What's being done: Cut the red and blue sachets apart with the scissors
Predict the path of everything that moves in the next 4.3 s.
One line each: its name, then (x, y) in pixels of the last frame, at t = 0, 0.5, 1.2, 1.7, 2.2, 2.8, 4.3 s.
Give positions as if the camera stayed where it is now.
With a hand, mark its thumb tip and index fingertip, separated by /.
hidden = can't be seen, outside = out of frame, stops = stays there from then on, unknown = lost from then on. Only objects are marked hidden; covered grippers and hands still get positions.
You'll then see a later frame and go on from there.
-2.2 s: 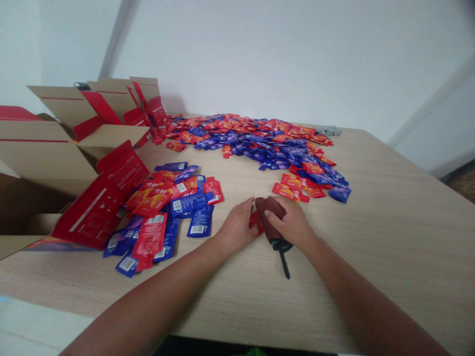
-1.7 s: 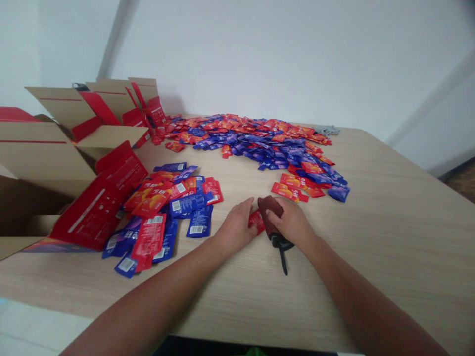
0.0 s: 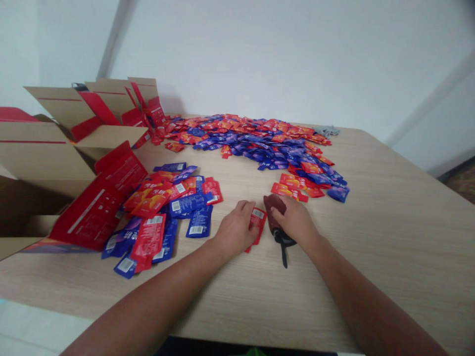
left hand: (253, 225)/(257, 204) (250, 228)/(266, 222) (253, 225)/(256, 223) (255, 224)/(251, 219) (254, 223)/(251, 221) (255, 224)/(251, 220) (257, 229)/(250, 226)
right hand: (273, 209)/(273, 202) (274, 208)/(274, 201) (266, 219)/(261, 208) (280, 201)/(281, 196) (268, 213)/(266, 205) (265, 219)/(261, 210) (275, 208)/(274, 202)

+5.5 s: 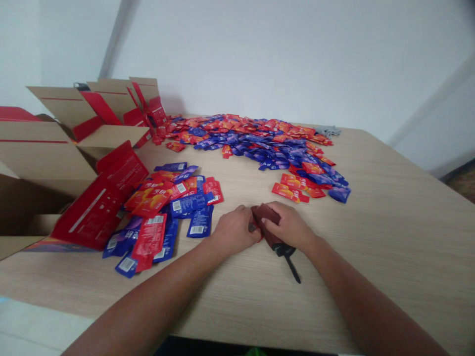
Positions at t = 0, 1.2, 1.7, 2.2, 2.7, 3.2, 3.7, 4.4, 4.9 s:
black-handled brush wrapped in brown cloth: (273, 232) (279, 224) (277, 225) (282, 216) (281, 216) (279, 218) (279, 219) (278, 233) (277, 215)
red sachet: (255, 224) (259, 222) (258, 222) (260, 221) (261, 221) (217, 182) (169, 198) (177, 192) (177, 192)
red sachet: (286, 191) (286, 191) (286, 191) (286, 191) (286, 191) (286, 191) (286, 191) (282, 194) (261, 196)
left hand: (257, 229)/(252, 224) (257, 229)/(251, 225) (258, 230)/(252, 223) (258, 230)/(254, 221) (262, 235)/(252, 221) (215, 186)/(211, 188) (204, 184)/(202, 174) (269, 201)/(275, 196) (257, 210)/(259, 205)
right hand: (265, 219)/(261, 210) (274, 209)/(272, 204) (271, 212)/(269, 206) (280, 205)/(279, 200) (279, 204)/(278, 199) (277, 206)/(275, 198) (275, 206)/(274, 199) (270, 222)/(266, 216) (274, 200)/(275, 197)

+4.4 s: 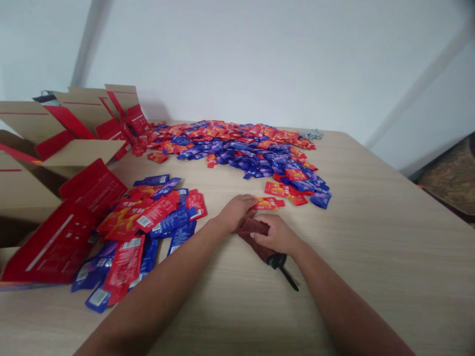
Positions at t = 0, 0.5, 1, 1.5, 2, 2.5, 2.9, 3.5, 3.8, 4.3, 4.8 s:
black-handled brush wrapped in brown cloth: (263, 247) (261, 228) (251, 219) (252, 215) (251, 216) (250, 215) (251, 210) (251, 213) (249, 204) stops
red sachet: (267, 204) (245, 209) (239, 205) stops
left hand: (255, 212)/(260, 206) (242, 223)/(244, 218) (242, 223)/(242, 222) (238, 219)/(241, 216) (239, 220)/(241, 223) (238, 221)/(244, 217) stops
right hand: (255, 236)/(251, 230) (258, 212)/(260, 208) (244, 209)/(242, 204) (246, 206)/(243, 199) (245, 206)/(242, 200) (244, 207)/(243, 202) (247, 200)/(248, 198) (249, 205)/(245, 196) (246, 205)/(244, 191) (253, 199)/(247, 190) (251, 202)/(242, 192)

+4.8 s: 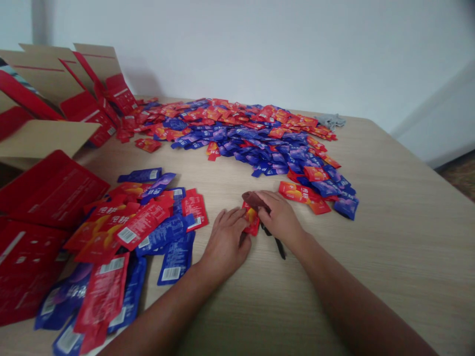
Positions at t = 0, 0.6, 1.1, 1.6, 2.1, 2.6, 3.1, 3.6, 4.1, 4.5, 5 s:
black-handled brush wrapped in brown cloth: (261, 212) (262, 211) (260, 212) (262, 209) (261, 214) (282, 203) (266, 216) (281, 202) (260, 218) (259, 220) (262, 216)
red sachet: (251, 216) (251, 216) (251, 217) (251, 216) (251, 226) (255, 216) (260, 237) (247, 214) (245, 221) (244, 224) (246, 219)
left hand: (246, 237)/(254, 228) (246, 237)/(254, 227) (246, 237)/(253, 226) (246, 237)/(254, 227) (242, 235)/(259, 226) (246, 239)/(259, 224) (251, 250)/(267, 233) (247, 227)/(241, 218) (248, 231)/(247, 221) stops
right hand: (262, 208)/(251, 195) (262, 209)/(252, 195) (262, 210)/(251, 195) (263, 206)/(255, 192) (261, 215)/(248, 200) (279, 192)/(275, 185) (261, 211)/(256, 201) (278, 193)/(277, 186) (257, 209)/(252, 199) (255, 216)/(246, 205) (261, 208)/(258, 203)

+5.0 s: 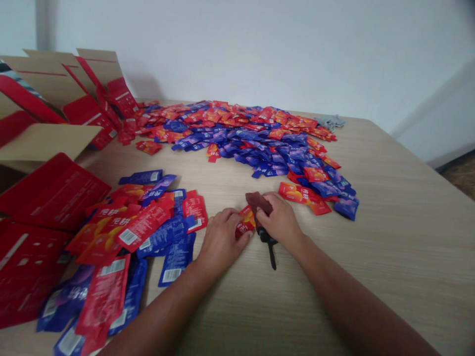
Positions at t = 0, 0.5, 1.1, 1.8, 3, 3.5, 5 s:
black-handled brush wrapped in brown cloth: (262, 218) (260, 220) (258, 224) (258, 225) (262, 216) (260, 220) (276, 206)
red sachet: (246, 221) (244, 223) (243, 225) (244, 226) (247, 220) (245, 222) (250, 209)
right hand: (261, 209)/(258, 204) (258, 213)/(254, 205) (254, 219)/(245, 209) (256, 219)/(248, 209) (262, 210)/(257, 201) (259, 214)/(253, 206) (280, 195)/(281, 190)

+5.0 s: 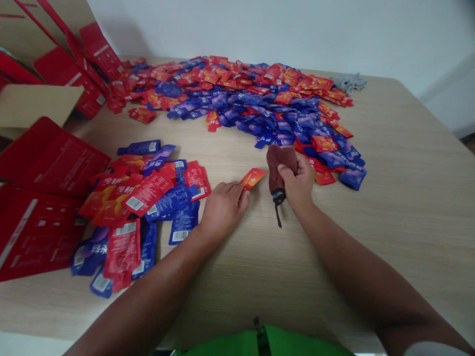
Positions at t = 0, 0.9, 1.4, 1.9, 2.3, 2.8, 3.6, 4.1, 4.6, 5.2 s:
black-handled brush wrapped in brown cloth: (278, 176) (259, 191) (259, 191) (263, 185) (260, 189) (260, 190) (260, 191) (262, 187) stops
red sachet: (252, 179) (247, 198) (247, 198) (251, 193) (248, 196) (248, 196) (247, 197) (250, 193) stops
right hand: (282, 165)/(284, 160) (258, 185)/(253, 177) (258, 186)/(250, 173) (263, 179)/(257, 166) (260, 182)/(252, 170) (259, 184)/(249, 171) (259, 185)/(250, 172) (262, 180)/(254, 168) stops

